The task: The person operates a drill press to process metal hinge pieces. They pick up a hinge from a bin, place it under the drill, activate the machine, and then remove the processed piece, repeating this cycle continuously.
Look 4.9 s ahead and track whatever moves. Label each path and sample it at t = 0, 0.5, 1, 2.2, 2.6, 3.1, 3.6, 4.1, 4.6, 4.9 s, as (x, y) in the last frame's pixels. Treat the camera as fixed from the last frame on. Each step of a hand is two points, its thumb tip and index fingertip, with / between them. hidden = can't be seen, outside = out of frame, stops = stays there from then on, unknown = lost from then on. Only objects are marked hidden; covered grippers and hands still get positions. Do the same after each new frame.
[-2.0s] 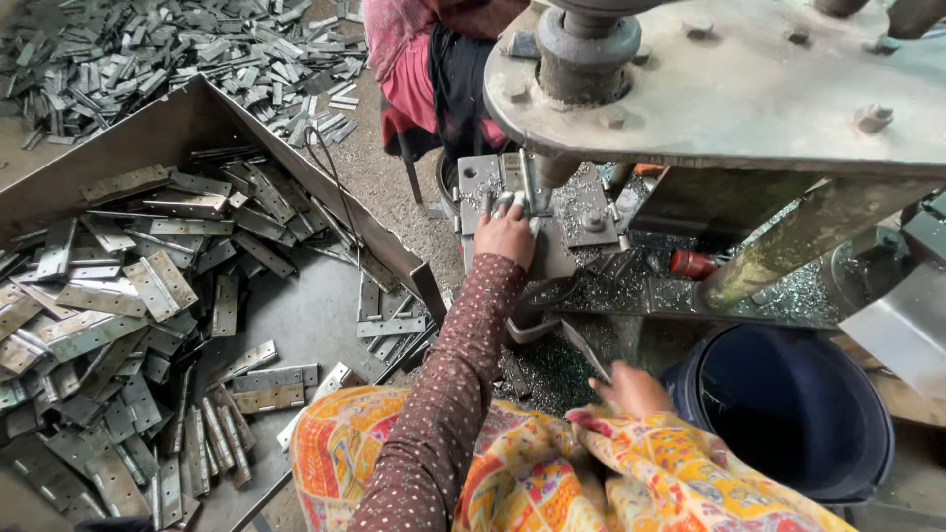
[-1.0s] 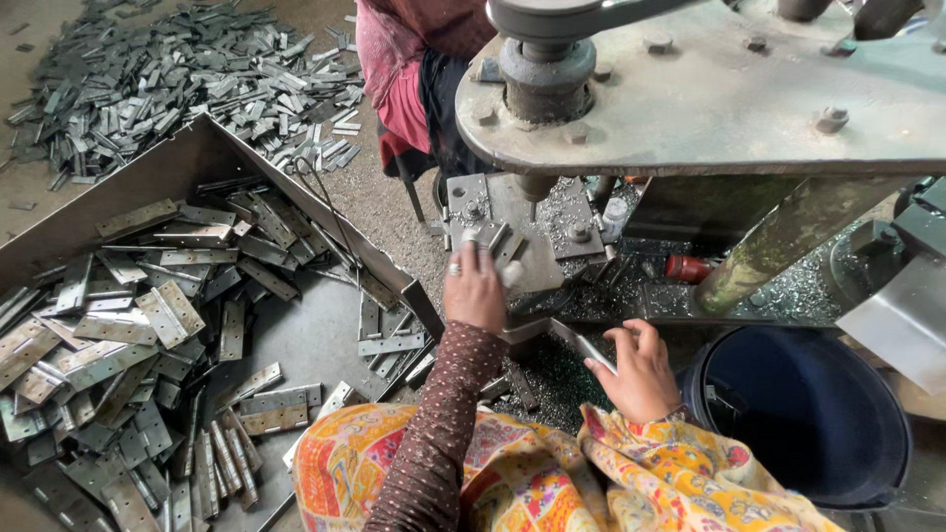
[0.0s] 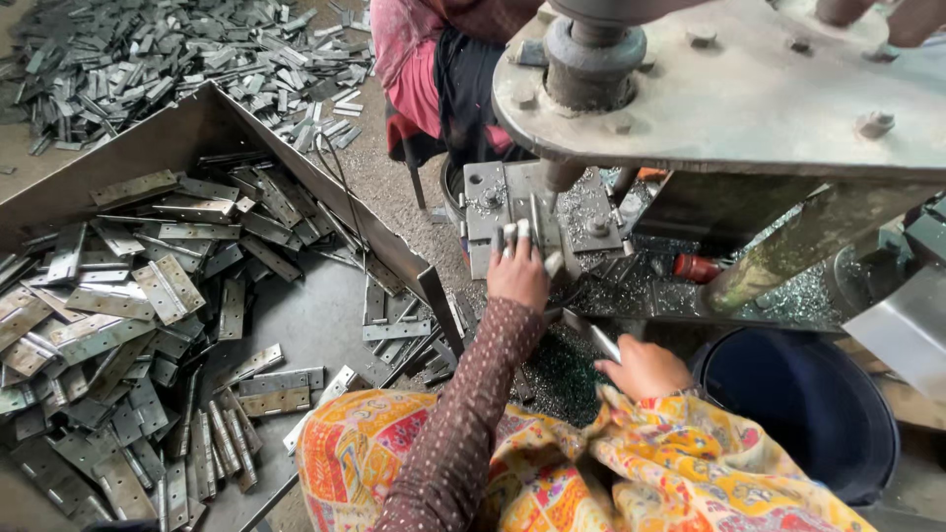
bent metal drill press lever: (594, 334) (583, 344) (585, 352) (587, 327) (587, 329) (578, 337) (582, 347) (583, 361) stops
silver steel hinge: (532, 229) (529, 220) (526, 198) (524, 183) (524, 183) (524, 183) (524, 183) (524, 183) (521, 161) hidden
grey steel hinge: hidden hidden hidden hidden hidden (274, 339) (533, 261) (534, 244) (532, 219) (532, 232)
left hand: (539, 267)/(528, 254) (539, 257)/(531, 256) (539, 258)/(534, 255) (290, 438)/(280, 410) (297, 436)/(270, 415) (278, 381)/(240, 355) (544, 293)/(516, 282) (550, 283)/(527, 268) (538, 262)/(527, 254) (538, 275)/(532, 266)
right hand: (600, 375)/(626, 370) (594, 376)/(620, 374) (595, 384)/(610, 386) (603, 366)/(631, 361) (603, 366)/(631, 357) (593, 375)/(623, 372) (594, 381)/(620, 373) (584, 405)/(612, 396) (595, 388)/(620, 381) (593, 391)/(622, 382)

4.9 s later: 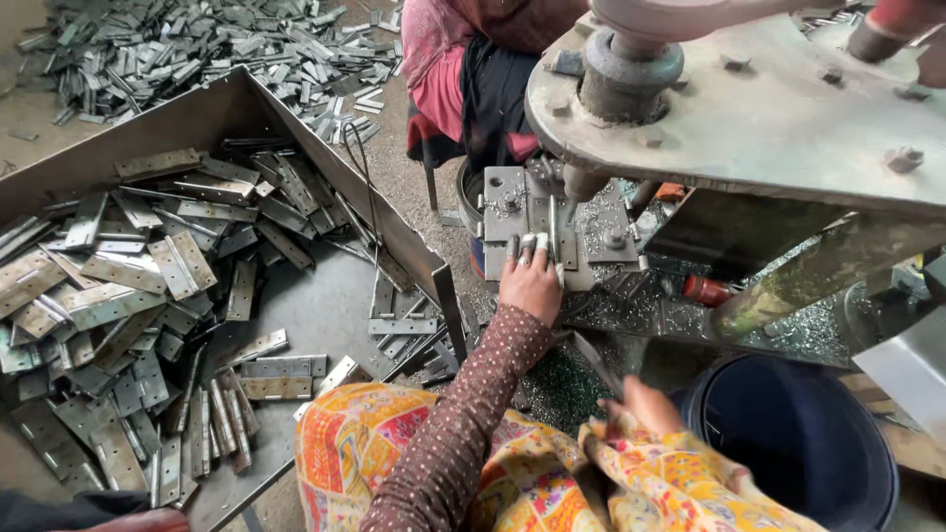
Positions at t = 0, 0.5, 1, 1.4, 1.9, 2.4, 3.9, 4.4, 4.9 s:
bent metal drill press lever: (591, 356) (589, 356) (596, 360) (593, 335) (596, 334) (593, 338) (593, 371) (592, 356) (596, 361)
grey steel hinge: (550, 229) (546, 203) (550, 185) (565, 264) (522, 236) (556, 247) (547, 213) (543, 192) (547, 189)
left hand: (552, 272)/(547, 263) (552, 261)/(547, 254) (550, 239)/(544, 239) (559, 300)/(561, 279) (553, 246)/(550, 231) (565, 288)/(546, 254) (554, 262)/(550, 253) (548, 238)/(543, 233) (550, 240)/(544, 235)
right hand: (599, 392)/(628, 386) (594, 397)/(620, 395) (596, 411)/(620, 408) (617, 345)/(645, 324) (616, 350)/(648, 324) (598, 380)/(626, 365) (597, 405)/(616, 405) (600, 385)/(627, 387) (598, 387)/(623, 392)

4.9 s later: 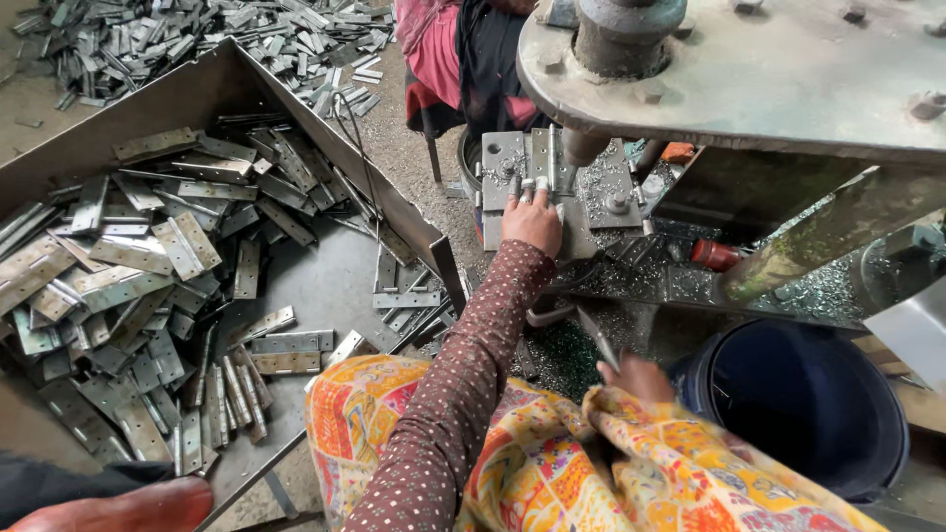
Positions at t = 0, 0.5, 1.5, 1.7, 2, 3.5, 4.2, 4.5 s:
bent metal drill press lever: (596, 334) (611, 311) (610, 311) (604, 312) (602, 312) (602, 327) (604, 334) (604, 323)
grey steel hinge: (548, 160) (557, 154) (557, 154) (557, 154) (557, 154) (560, 138) hidden hidden
tarnished steel hinge: hidden hidden (281, 360) (375, 263) (541, 208) (565, 203) (564, 191) (563, 170)
left hand: (551, 212)/(545, 207) (431, 255)/(421, 234) (283, 375)/(253, 362) (368, 307)/(347, 269) (519, 242)/(516, 211) (571, 265)/(556, 244) (567, 231)/(558, 222) (571, 216)/(560, 213)
right hand: (598, 359)/(622, 365) (608, 347)/(636, 339) (618, 345)/(649, 344) (613, 348)/(642, 346) (611, 349)/(637, 343) (608, 371)/(628, 370) (613, 373)/(633, 370) (610, 367)/(634, 362)

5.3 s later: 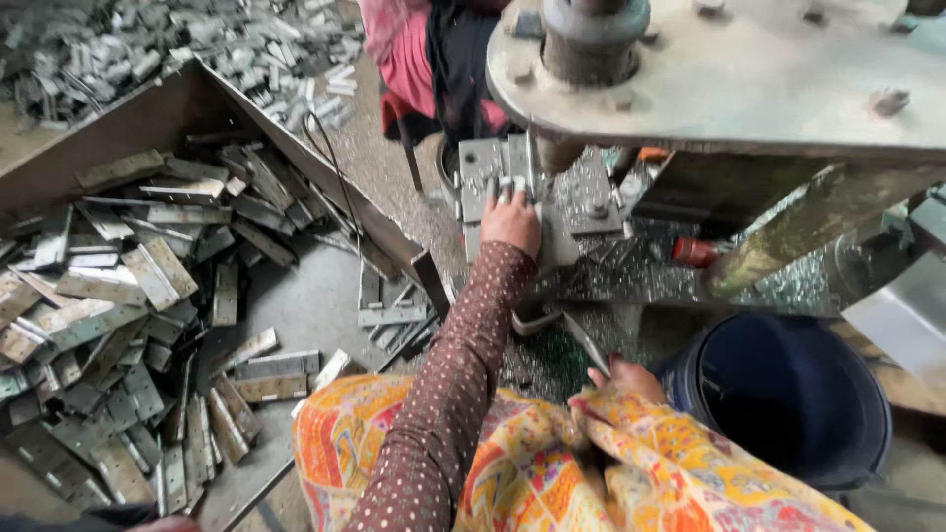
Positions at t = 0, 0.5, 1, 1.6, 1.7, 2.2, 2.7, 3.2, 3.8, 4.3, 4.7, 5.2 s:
bent metal drill press lever: (584, 340) (590, 318) (585, 321) (581, 331) (580, 344) (582, 337) (586, 320) (586, 314) (605, 318) (590, 308) (593, 311) (591, 317)
tarnished steel hinge: (525, 167) (559, 255) (498, 215) (535, 219) (532, 228) (525, 197) (525, 178) (523, 166) (531, 160) stops
left hand: (531, 219)/(523, 216) (549, 286)/(547, 272) (518, 241)/(511, 210) (546, 269)/(529, 245) (544, 270)/(527, 247) (533, 233)/(522, 222) (534, 226)/(527, 214) (530, 224)/(523, 220) (434, 274)/(426, 249) (239, 424)/(210, 421) (237, 432)/(209, 431) (246, 448)/(221, 439)
right hand: (591, 381)/(610, 370) (604, 319)/(637, 291) (593, 337)/(616, 306) (593, 364)/(614, 357) (592, 375)/(614, 375) (585, 374)/(611, 367) (590, 357)/(614, 356) (592, 352)/(617, 353) (609, 360)/(638, 362) (611, 349)/(641, 347) (611, 350)/(644, 349) (608, 356)/(642, 358)

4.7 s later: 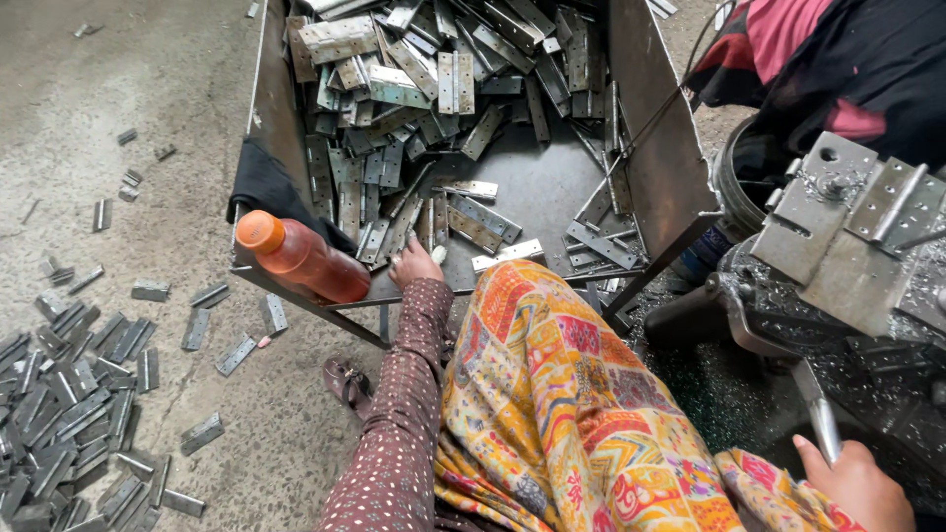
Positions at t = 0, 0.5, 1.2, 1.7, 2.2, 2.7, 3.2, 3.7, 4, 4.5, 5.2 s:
bent metal drill press lever: (811, 396) (814, 400) (822, 404) (829, 404) (829, 408) (831, 413) (809, 418) (807, 418) (829, 410) (841, 402) (871, 409)
rusty steel hinge: (433, 222) (434, 229) (725, 167) (855, 253) (872, 280) (885, 278) (879, 257) (913, 229) (921, 206) (897, 251) (856, 252)
left hand: (427, 254)/(411, 239) (426, 271)/(416, 251) (668, 205)/(677, 172) (793, 312)/(823, 230) (842, 324)/(834, 300) (842, 313)/(844, 297) (851, 296)/(834, 290) (860, 286)/(856, 275) (874, 258)/(862, 256) (847, 311)/(841, 304) (889, 283)/(904, 255)
right hand: (800, 445)/(840, 473) (802, 448)/(840, 481) (809, 441)/(846, 467) (812, 444)/(849, 464) (813, 450)/(848, 472) (813, 451)/(841, 471) (789, 457)/(828, 479) (783, 466)/(808, 486) (809, 453)/(840, 464) (845, 442)/(890, 448) (884, 438)/outside

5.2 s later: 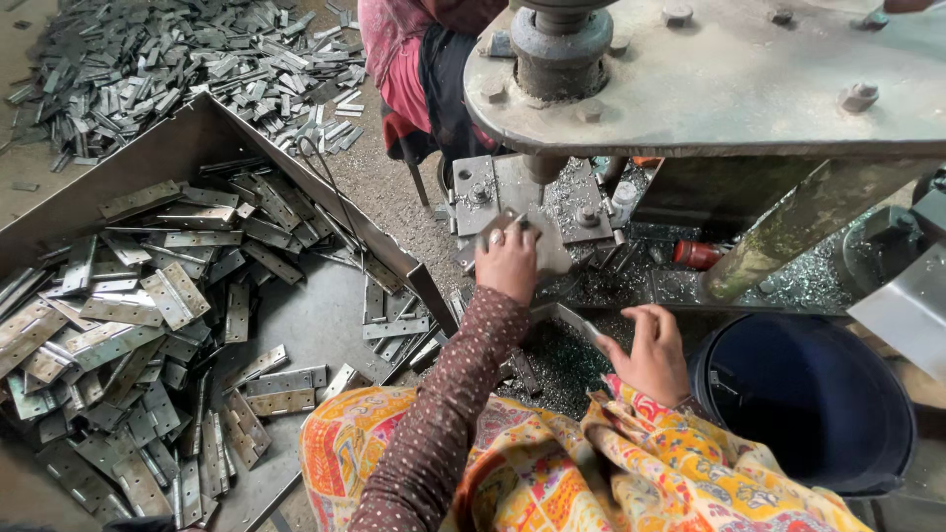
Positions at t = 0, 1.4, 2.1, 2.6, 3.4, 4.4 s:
bent metal drill press lever: (581, 327) (584, 361) (586, 337) (582, 324) (585, 331) (599, 321)
rusty steel hinge: (503, 236) (524, 231) (520, 187) (520, 200) (517, 187) (526, 186)
left hand: (530, 243)/(524, 221) (534, 270)/(521, 256) (537, 262)/(531, 260) (527, 284)/(515, 254) (527, 232)/(520, 223) (223, 441)/(205, 433)
right hand: (600, 339)/(628, 312) (599, 400)/(620, 395) (594, 393)/(617, 385) (586, 366)/(620, 360) (592, 367)/(619, 367) (595, 361)/(626, 354)

